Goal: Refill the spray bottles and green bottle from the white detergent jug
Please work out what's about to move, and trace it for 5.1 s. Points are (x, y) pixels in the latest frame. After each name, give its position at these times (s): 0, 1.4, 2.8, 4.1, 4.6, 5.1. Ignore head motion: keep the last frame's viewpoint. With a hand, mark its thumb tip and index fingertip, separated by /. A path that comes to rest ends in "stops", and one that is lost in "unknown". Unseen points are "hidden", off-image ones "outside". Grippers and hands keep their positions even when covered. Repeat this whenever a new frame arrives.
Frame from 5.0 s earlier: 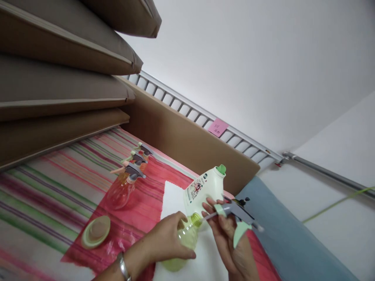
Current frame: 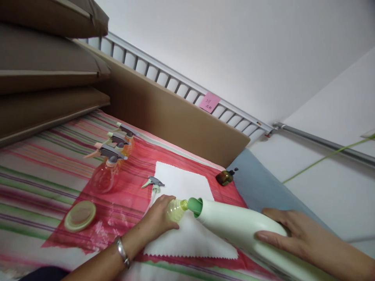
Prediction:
yellow-green translucent spray bottle body: (173, 211) (174, 211) (174, 211) (168, 207) (149, 179) (145, 174)
white detergent jug with green spout: (255, 238) (256, 238) (257, 238) (245, 239) (205, 178) (197, 174)
left hand: (177, 228)/(176, 198) (177, 228)/(177, 198) (177, 228)/(177, 198) (174, 215)/(172, 190) (157, 180)/(151, 164) (152, 173)/(145, 160)
right hand: (262, 236)/(264, 236) (259, 234)/(260, 231) (254, 230)/(266, 235) (266, 212)/(269, 222) (223, 178)/(219, 184) (206, 181)/(202, 186)

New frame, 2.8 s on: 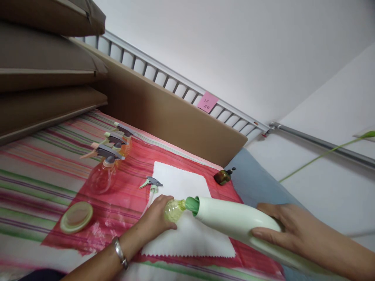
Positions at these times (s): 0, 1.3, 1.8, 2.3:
yellow-green translucent spray bottle body: (172, 211) (166, 206) (147, 179) (142, 174)
white detergent jug with green spout: (253, 235) (242, 237) (203, 178) (195, 176)
left hand: (175, 228)/(175, 198) (172, 215)/(170, 189) (155, 179)/(149, 164) (150, 173)/(142, 160)
right hand: (251, 228)/(262, 233) (263, 210)/(266, 220) (221, 178)/(217, 183) (204, 180)/(200, 185)

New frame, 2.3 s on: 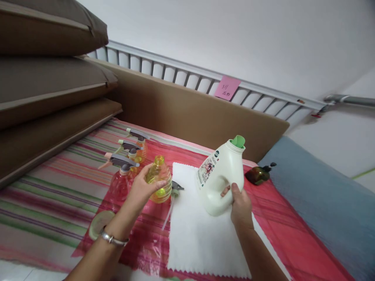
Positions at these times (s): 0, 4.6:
yellow-green translucent spray bottle body: (159, 181) (223, 133)
left hand: (167, 180)/(158, 165) (234, 142)/(232, 126)

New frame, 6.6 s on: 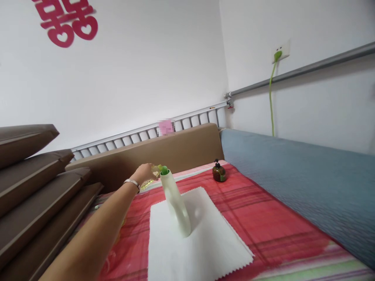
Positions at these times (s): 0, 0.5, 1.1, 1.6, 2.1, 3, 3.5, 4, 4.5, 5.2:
yellow-green translucent spray bottle body: (149, 176) (157, 243) outside outside outside outside (168, 280) (169, 278) outside outside
grey spray head with green trigger: hidden (268, 266) (168, 242) (167, 253) (167, 256) (167, 264) (169, 262) (167, 263) (170, 266) (168, 261)
left hand: (157, 180)/(156, 168) (162, 240)/(152, 218) outside/(162, 257) outside/(163, 257) outside/(164, 257) outside/(165, 257) outside/(165, 257) outside/(166, 257) outside/(164, 259) outside/(165, 260)

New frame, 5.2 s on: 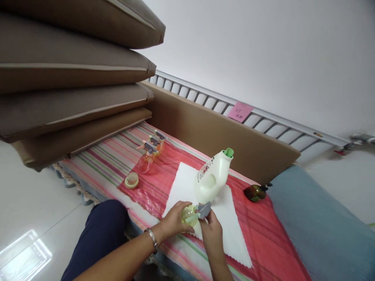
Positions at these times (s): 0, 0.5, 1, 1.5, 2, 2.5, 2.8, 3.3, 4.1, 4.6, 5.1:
grey spray head with green trigger: (203, 210) (200, 206) (201, 202) (204, 205) (204, 205) (206, 206) (205, 207) (206, 213) (204, 205) (201, 208) (198, 208)
right hand: (199, 211)/(199, 206) (195, 208)/(197, 206) (198, 208)/(198, 202) (195, 210)/(197, 203) (194, 209)/(196, 201) (201, 223)/(201, 218) (211, 209)/(208, 200) (217, 202)/(203, 195) (204, 197)/(206, 185) (207, 203)/(207, 190) (201, 206)/(204, 188)

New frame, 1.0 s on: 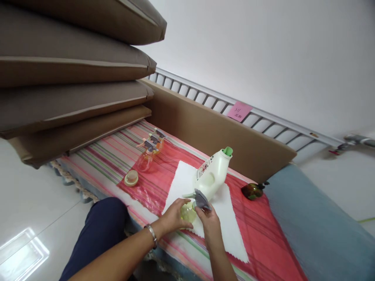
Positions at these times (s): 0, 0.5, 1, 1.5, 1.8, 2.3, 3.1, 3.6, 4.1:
grey spray head with green trigger: (200, 200) (203, 202) (204, 203) (206, 204) (205, 205) (206, 210) (204, 203) (201, 205) (198, 206)
right hand: (197, 206)/(198, 199) (195, 208)/(197, 201) (194, 207)/(195, 199) (200, 220)/(200, 216) (211, 206)/(208, 198) (217, 200)/(203, 193) (204, 195)/(206, 183) (207, 201)/(207, 188) (201, 204)/(204, 186)

